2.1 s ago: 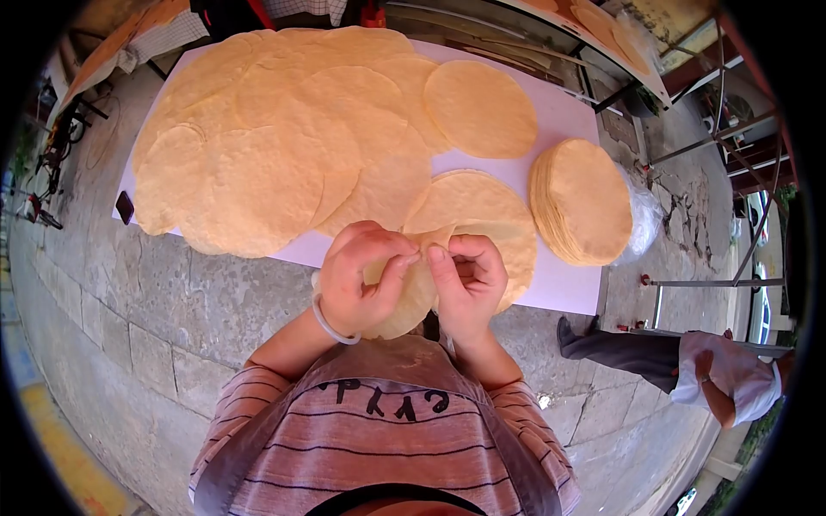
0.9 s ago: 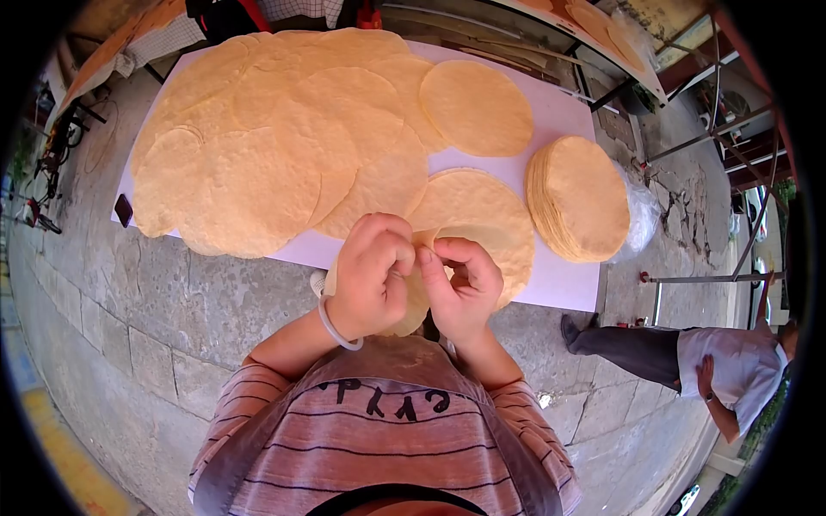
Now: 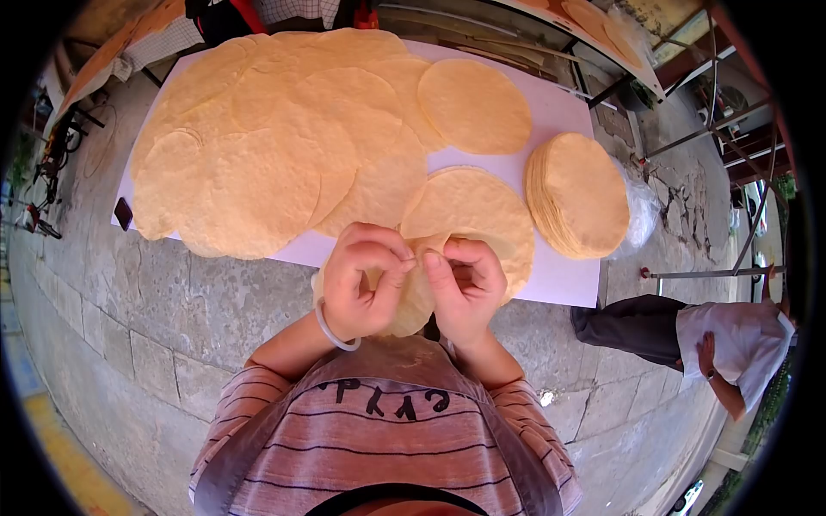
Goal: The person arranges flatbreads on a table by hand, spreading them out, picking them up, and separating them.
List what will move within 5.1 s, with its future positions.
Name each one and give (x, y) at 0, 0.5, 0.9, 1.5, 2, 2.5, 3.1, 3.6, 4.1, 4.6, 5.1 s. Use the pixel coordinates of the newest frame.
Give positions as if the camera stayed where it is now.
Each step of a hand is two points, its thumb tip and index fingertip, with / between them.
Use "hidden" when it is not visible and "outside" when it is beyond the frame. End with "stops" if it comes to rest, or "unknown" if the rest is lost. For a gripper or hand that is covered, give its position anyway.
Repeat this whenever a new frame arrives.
thin round flatbread: (416, 275) (409, 268) (410, 263) (406, 259) (414, 260) (418, 261) (429, 247) (440, 257) (430, 248) (421, 252) (393, 255)
left hand: (407, 260)/(394, 263) (399, 277)/(384, 279) (390, 268)/(391, 267) (393, 271)/(376, 270) (400, 279)/(397, 283) (404, 272)/(413, 268) (413, 258)/(411, 236) (411, 243)/(412, 223) (403, 230)/(404, 207) (390, 227)/(396, 213) (325, 251)/(328, 239)
right hand: (424, 261)/(439, 252) (418, 279)/(436, 277) (410, 268)/(427, 265) (419, 274)/(438, 271) (421, 276)/(438, 271) (424, 275)/(442, 267) (428, 266)/(444, 266) (431, 249)/(447, 246) (419, 233)/(431, 228) (407, 232)/(419, 224) (443, 211)/(452, 207)

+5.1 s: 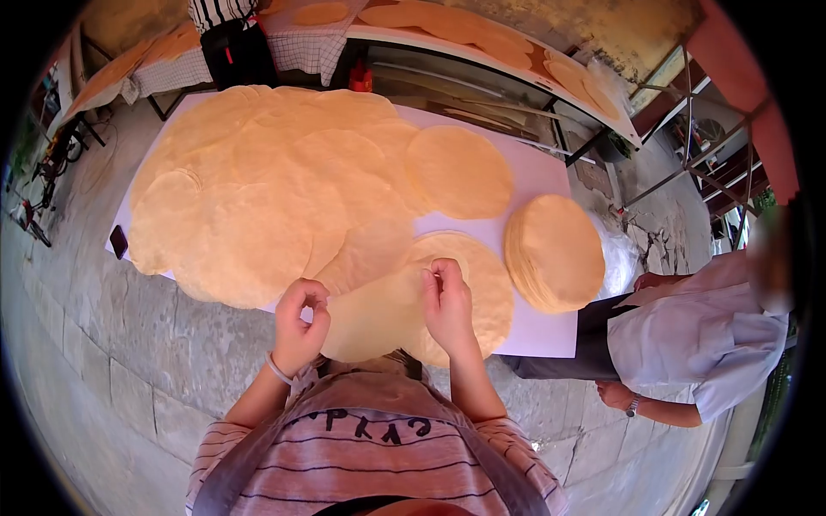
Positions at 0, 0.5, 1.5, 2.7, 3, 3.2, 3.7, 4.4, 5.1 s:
thin round flatbread: (378, 313) (422, 214) (397, 227) stops
left hand: (319, 307)/(322, 297) (332, 340)/(335, 333) (365, 340)/(365, 335) (321, 319)/(328, 314) (299, 318)/(306, 314) (293, 313)/(300, 308) (291, 317)/(292, 311) (299, 324)/(299, 321) (302, 325)/(301, 322)
right hand: (424, 276)/(432, 272) (503, 211)/(506, 209) (396, 318)/(401, 314) (415, 338)/(427, 317) (410, 330)/(429, 315) stops

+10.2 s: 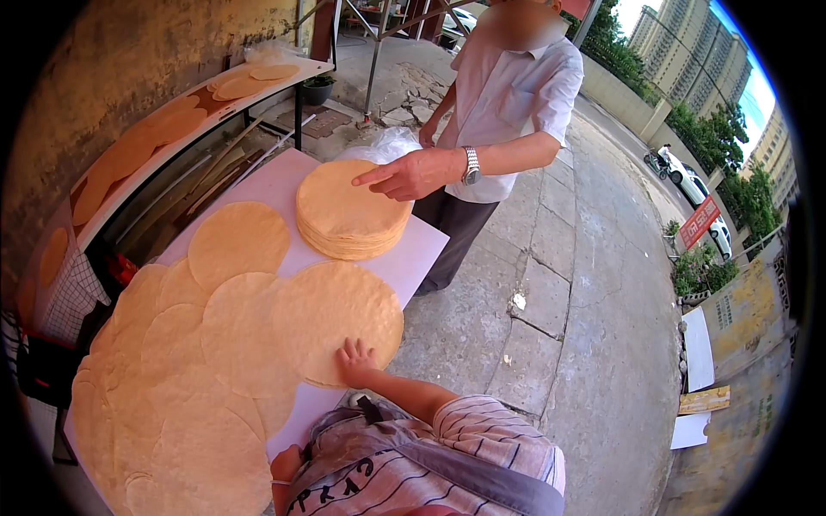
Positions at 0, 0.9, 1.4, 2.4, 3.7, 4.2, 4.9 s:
right hand: (347, 370)/(342, 351) (346, 372)/(341, 350) (346, 373)/(341, 350) (347, 368)/(342, 351) (346, 369)/(341, 350) (382, 349)/(390, 332) (390, 336)/(390, 333)

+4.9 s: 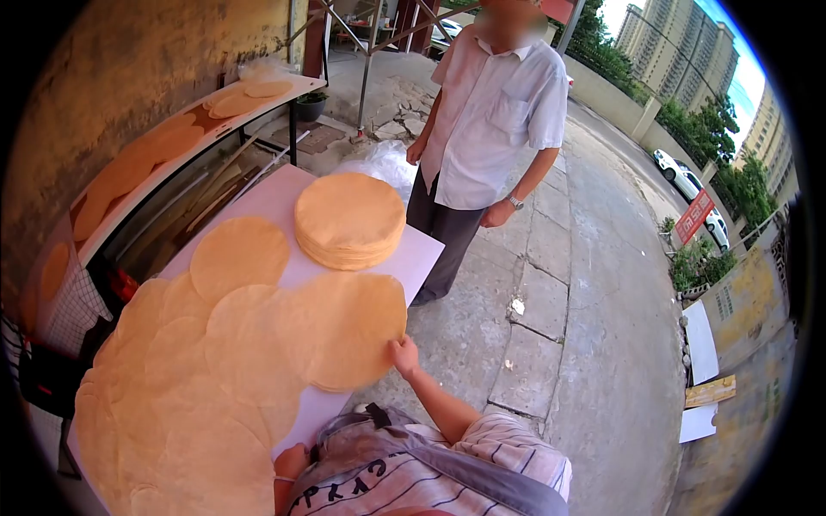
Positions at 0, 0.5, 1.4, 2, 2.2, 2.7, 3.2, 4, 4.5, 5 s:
thin round flatbread: (346, 330) (373, 316) (322, 381) (357, 315) (410, 315) (392, 316) (305, 373) (302, 350) stops
thin round flatbread: hidden hidden (291, 385) (289, 366) (235, 369) (261, 385) stops
left hand: (311, 454)/(305, 454) (313, 425)/(309, 418) (304, 403)/(299, 391) (242, 381)/(227, 364) (189, 371)/(172, 354) (303, 412)/(313, 398) (296, 399)/(270, 382) (305, 422)/(281, 398) (320, 428)/(301, 405) (320, 431)/(303, 409)
right hand: (391, 341)/(390, 338) (349, 332)/(342, 317) (301, 406)/(304, 390) (391, 300)/(381, 296) (421, 287)/(412, 281) (395, 285)/(386, 278) (279, 387)/(271, 385) (360, 344)/(361, 342) (350, 391)/(345, 377) (347, 392)/(343, 375)

